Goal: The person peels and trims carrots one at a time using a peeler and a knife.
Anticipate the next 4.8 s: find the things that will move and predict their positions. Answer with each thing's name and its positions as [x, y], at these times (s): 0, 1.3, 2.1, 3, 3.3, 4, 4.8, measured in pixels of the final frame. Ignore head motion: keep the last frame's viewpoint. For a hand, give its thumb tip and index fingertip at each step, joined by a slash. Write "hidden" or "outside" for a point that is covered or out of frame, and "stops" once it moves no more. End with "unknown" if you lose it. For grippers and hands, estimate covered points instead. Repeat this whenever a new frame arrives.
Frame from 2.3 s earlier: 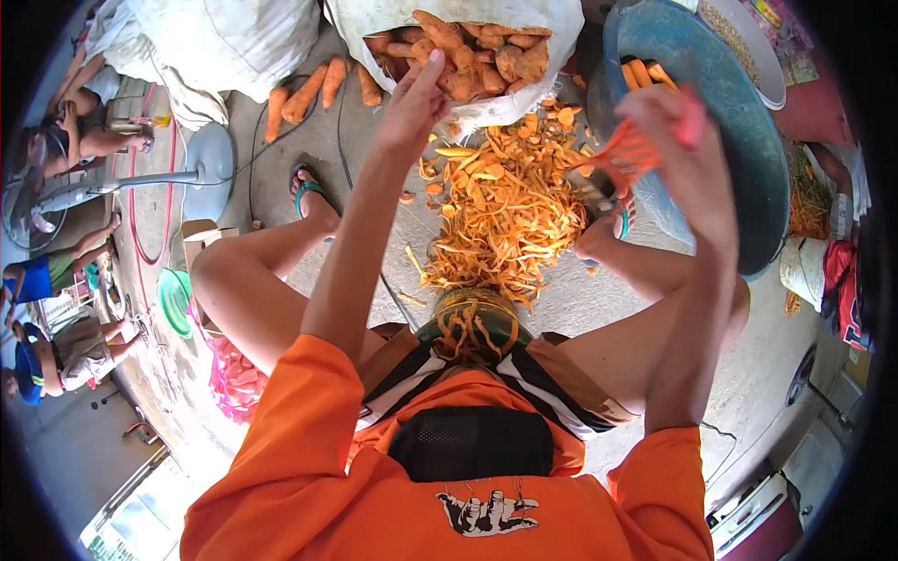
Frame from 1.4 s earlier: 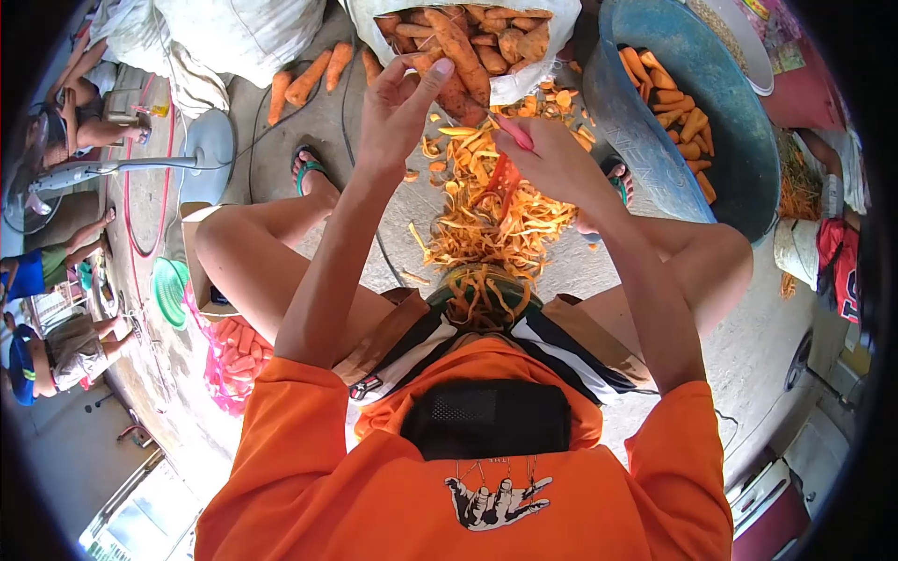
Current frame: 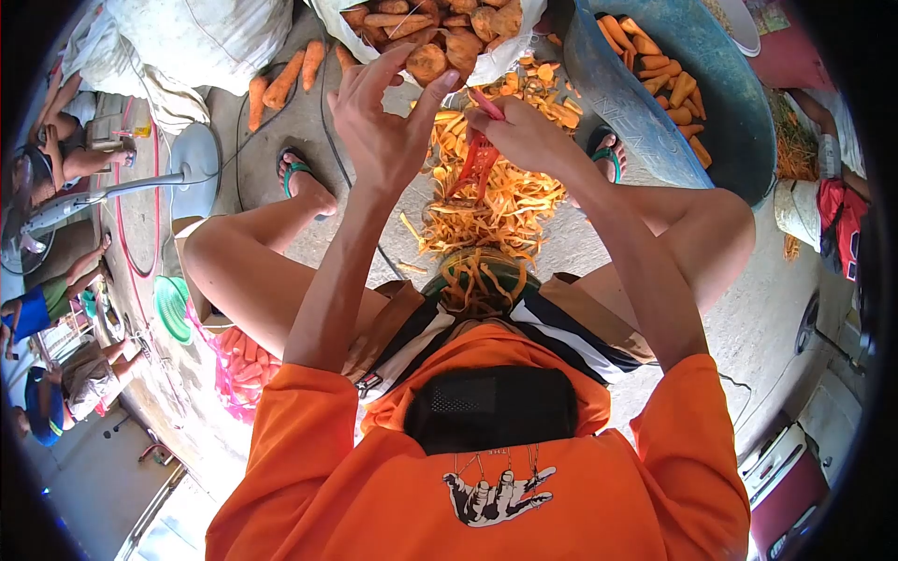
orange-red plastic peeler: [477, 163] [518, 118] [505, 140] [495, 161] [502, 165] [483, 102] [541, 45]
pink-handled knife: [483, 101] [525, 60] [508, 80] [479, 95] [484, 95] [541, 84] [586, 39]
thick stubby carrot: [425, 63] [421, 79] [392, 94] [430, 87] [431, 92] [431, 120] [446, 137]
left hand: [451, 79]/[415, 53] [418, 87]/[410, 62] [355, 68]/[392, 51] [445, 93]/[421, 81] [443, 97]/[420, 87] [410, 80]/[449, 85] [434, 99]/[465, 102]
right hand: [468, 118]/[476, 139] [494, 79]/[528, 91] [493, 96]/[520, 106] [483, 114]/[488, 100] [482, 108]/[499, 105] [459, 112]/[482, 63] [501, 45]/[511, 38]

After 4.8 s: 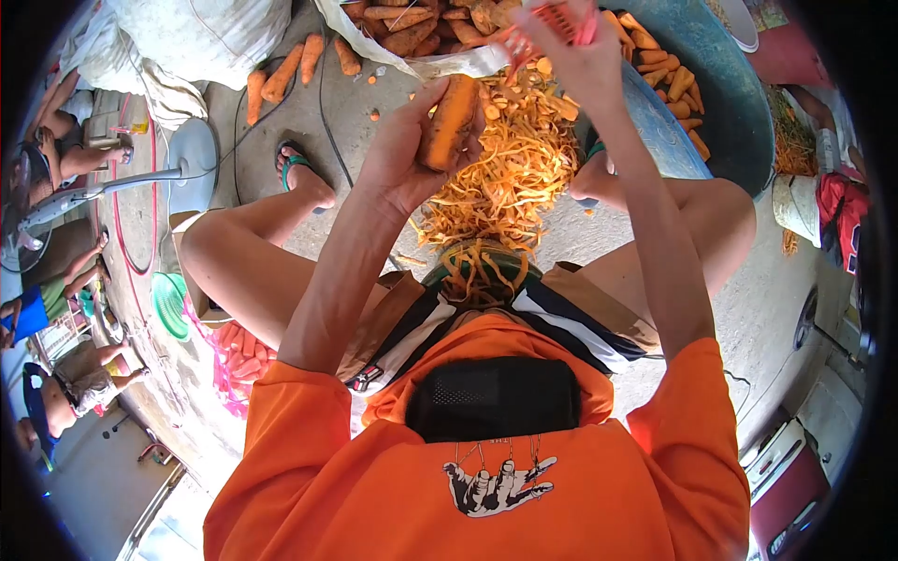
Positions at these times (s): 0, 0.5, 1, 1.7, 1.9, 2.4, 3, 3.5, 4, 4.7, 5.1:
orange-red plastic peeler: [544, 31] [473, 115] [535, 37] [528, 62] [513, 63] [474, 115] [498, 95] [531, 49] [478, 103] [482, 79] [478, 103]
pink-handled knife: [588, 25] [534, 108] [594, 32] [576, 55] [569, 54] [535, 98] [551, 88] [587, 42] [532, 77] [552, 54] [548, 81]
thick stubby carrot: [449, 122] [440, 120] [446, 126] [439, 126] [441, 133] [440, 122] [440, 133] [442, 133] [433, 112] [441, 95] [439, 107]
left hand: [437, 84]/[468, 88] [436, 72]/[471, 87] [436, 81]/[466, 90] [432, 80]/[463, 94] [435, 88]/[468, 96] [436, 84]/[469, 93] [438, 81]/[473, 92] [431, 86]/[471, 97] [429, 67]/[470, 71] [429, 60]/[468, 71] [426, 57]/[467, 69]
right hand: [505, 31]/[515, 25] [466, 94]/[479, 59] [498, 53]/[516, 32] [487, 56]/[502, 29] [496, 39]/[503, 26] [488, 78]/[499, 64] [491, 67]/[503, 42] [503, 37]/[513, 29] [458, 92]/[470, 62] [464, 71]/[476, 43] [465, 89]/[474, 54]

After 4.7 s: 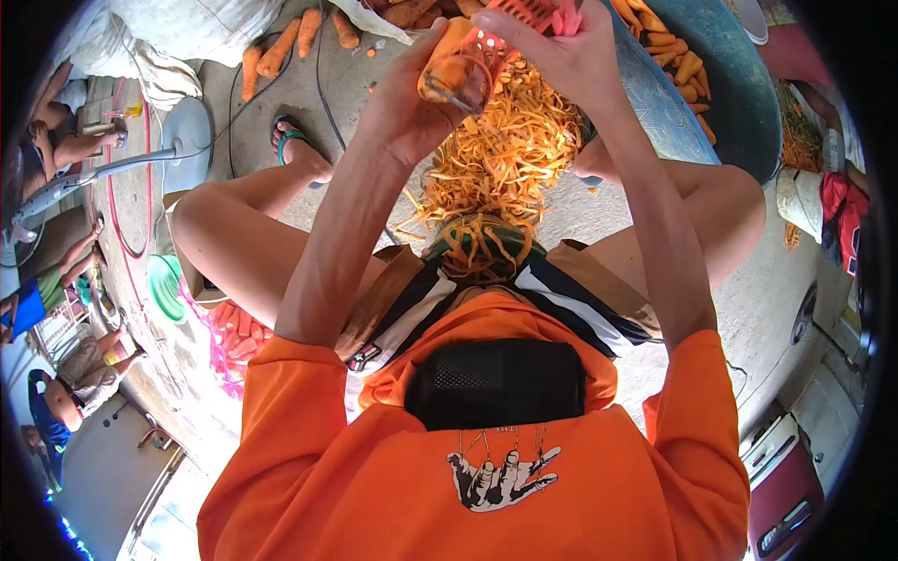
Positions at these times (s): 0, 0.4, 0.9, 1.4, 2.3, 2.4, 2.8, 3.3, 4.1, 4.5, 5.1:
orange-red plastic peeler: [491, 39] [487, 63] [531, 9] [491, 74] [482, 84] [545, 16] [551, 4] [536, 79] [559, 70] [745, 35] [723, 57]
pink-handled knife: [567, 17] [563, 43] [599, 7] [563, 78] [566, 92] [595, 19] [609, 2] [543, 38] [577, 22] [795, 58] [766, 65]
thick stubby carrot: [445, 59] [442, 71] [449, 84] [444, 86] [443, 88] [451, 96] [445, 93] [440, 52] [448, 45] [594, 70] hidden
left hand: [433, 23]/[475, 34] [430, 19]/[474, 33] [438, 29]/[477, 48] [439, 28]/[472, 53] [446, 31]/[483, 50] [443, 35]/[478, 53] [438, 38]/[480, 56] [419, 30]/[443, 34] [457, 43]/[463, 56] [598, 55]/[590, 84] [494, 68]/[480, 75]
right hand: [472, 30]/[485, 4] [474, 47]/[483, 12] outside [508, 19]/[514, 3] [499, 34]/[509, 14] [521, 2]/outside outside [521, 60]/[529, 32] [560, 37]/[575, 38] [758, 13]/[756, 17] [733, 36]/[738, 49]

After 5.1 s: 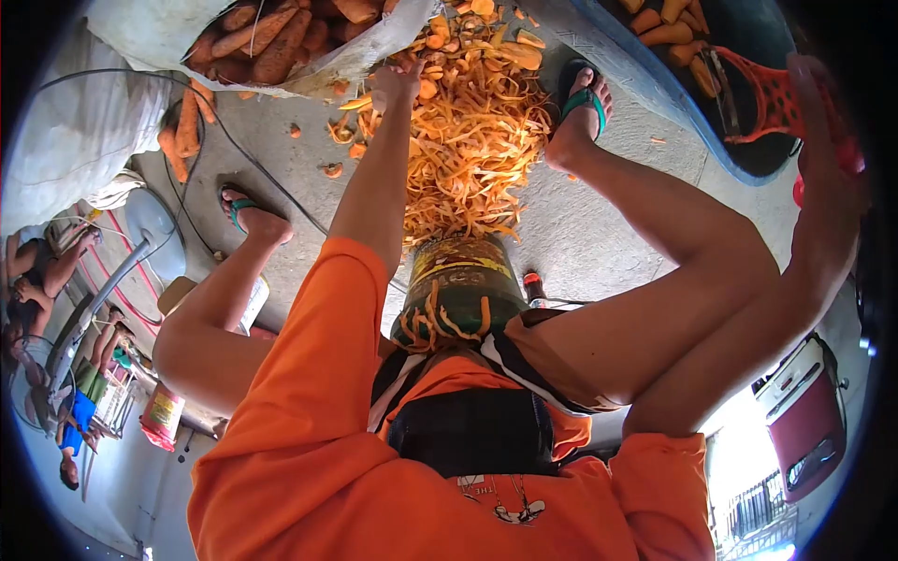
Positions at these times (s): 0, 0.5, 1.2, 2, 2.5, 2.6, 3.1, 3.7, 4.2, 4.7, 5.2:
orange-red plastic peeler: [769, 98] [572, 134] [414, 237] [402, 276] [392, 287] [396, 279] [331, 349] [321, 359] [320, 308] [313, 383] [319, 279]
pink-handled knife: hidden [629, 69] [376, 186] [380, 207] [361, 231] [359, 218] [390, 351] [385, 363] [387, 306] [371, 389] [411, 275]
slender tapered carrot: [398, 65] [391, 117] [283, 265] [255, 338] [288, 279] [287, 276] [298, 299] [313, 311] [318, 323] [307, 333] [307, 330]
left hand: [419, 63]/[405, 75] [376, 119]/[368, 113] [276, 265]/[281, 259] [204, 332]/[232, 290] [320, 298]/[301, 285] [317, 294]/[299, 281] [249, 269]/[283, 234] [269, 285]/[305, 260] [278, 295]/[310, 270] [265, 296]/[299, 271] [260, 295]/[296, 284]
right hand: [800, 73]/[798, 81] [594, 80]/[603, 53] [401, 203]/[410, 186] [366, 252]/[382, 199] [352, 266]/[357, 215] [352, 251]/[366, 205] [308, 367]/[298, 315] [287, 368]/[274, 318] [293, 318]/[294, 278] [286, 389]/[273, 356] [288, 307]/[286, 248]

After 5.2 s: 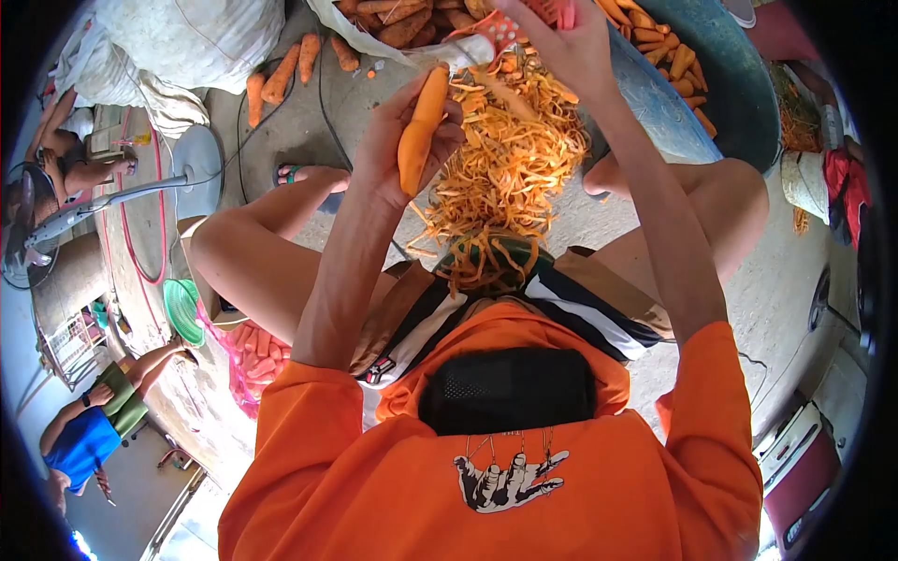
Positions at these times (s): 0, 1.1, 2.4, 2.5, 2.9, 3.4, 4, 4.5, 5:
orange-red plastic peeler: [511, 22] [482, 52] [532, 20] [509, 48] [453, 105] [498, 32] [463, 108] [506, 28] [517, 26]
pink-handled knife: [565, 14] [545, 28] [599, 4] [579, 21] [517, 78] [551, 21] [525, 90] [556, 14] outside
slender tapered carrot: [422, 129] [429, 121] [431, 110] [426, 111] [418, 120] [428, 124] [418, 119] [428, 130] [443, 134]
left hand: [414, 72]/[447, 73] [419, 73]/[455, 71] [419, 65]/[456, 47] [413, 62]/[450, 44] [411, 60]/[442, 54] [418, 65]/[443, 67] [418, 71]/[448, 76] [424, 74]/[447, 73] [454, 92]/[457, 74]
right hand: [484, 29]/[495, 11] [466, 40]/[476, 14] [505, 17]/[510, 3] [482, 54]/[487, 30] [431, 103]/[440, 68] [470, 40]/[479, 25] [448, 80]/[464, 61] [479, 30]/[490, 8] outside

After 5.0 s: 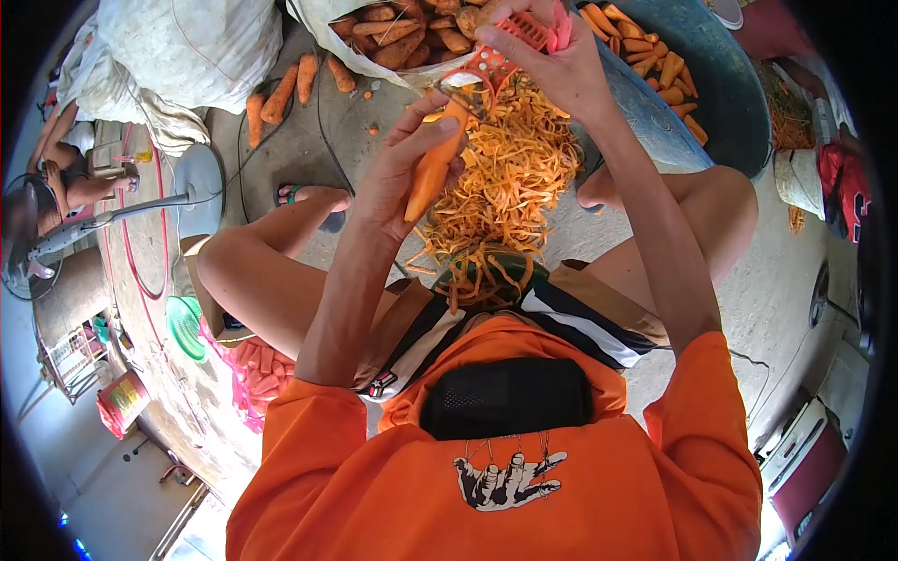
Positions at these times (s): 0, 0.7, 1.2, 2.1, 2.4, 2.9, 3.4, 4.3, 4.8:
orange-red plastic peeler: [502, 53] [537, 28] [431, 145] [452, 113] [462, 110] [502, 61] [524, 34] [506, 47] [469, 110]
pink-handled knife: [560, 22] [587, 18] [494, 128] [511, 105] [521, 102] [559, 29] [584, 20] [563, 36] [529, 99]
slender tapered carrot: [436, 158] [432, 151] [405, 157] [420, 165] [421, 154] [435, 163] [432, 146] [429, 145] [424, 153]
left hand: [446, 118]/[449, 99] [433, 111]/[454, 88] [407, 93]/[440, 89] [420, 95]/[443, 94] [418, 91]/[441, 93] [442, 115]/[447, 104] [439, 115]/[451, 95] [415, 97]/[449, 89] [416, 102]/[452, 102]
right hand: [485, 26]/[500, 25] [516, 7]/[529, 10] [412, 149]/[418, 109] [442, 106]/[451, 77] [451, 98]/[461, 79] [488, 30]/[506, 31] [510, 21]/[523, 16] [478, 46]/[487, 32] [463, 83]/[468, 61]

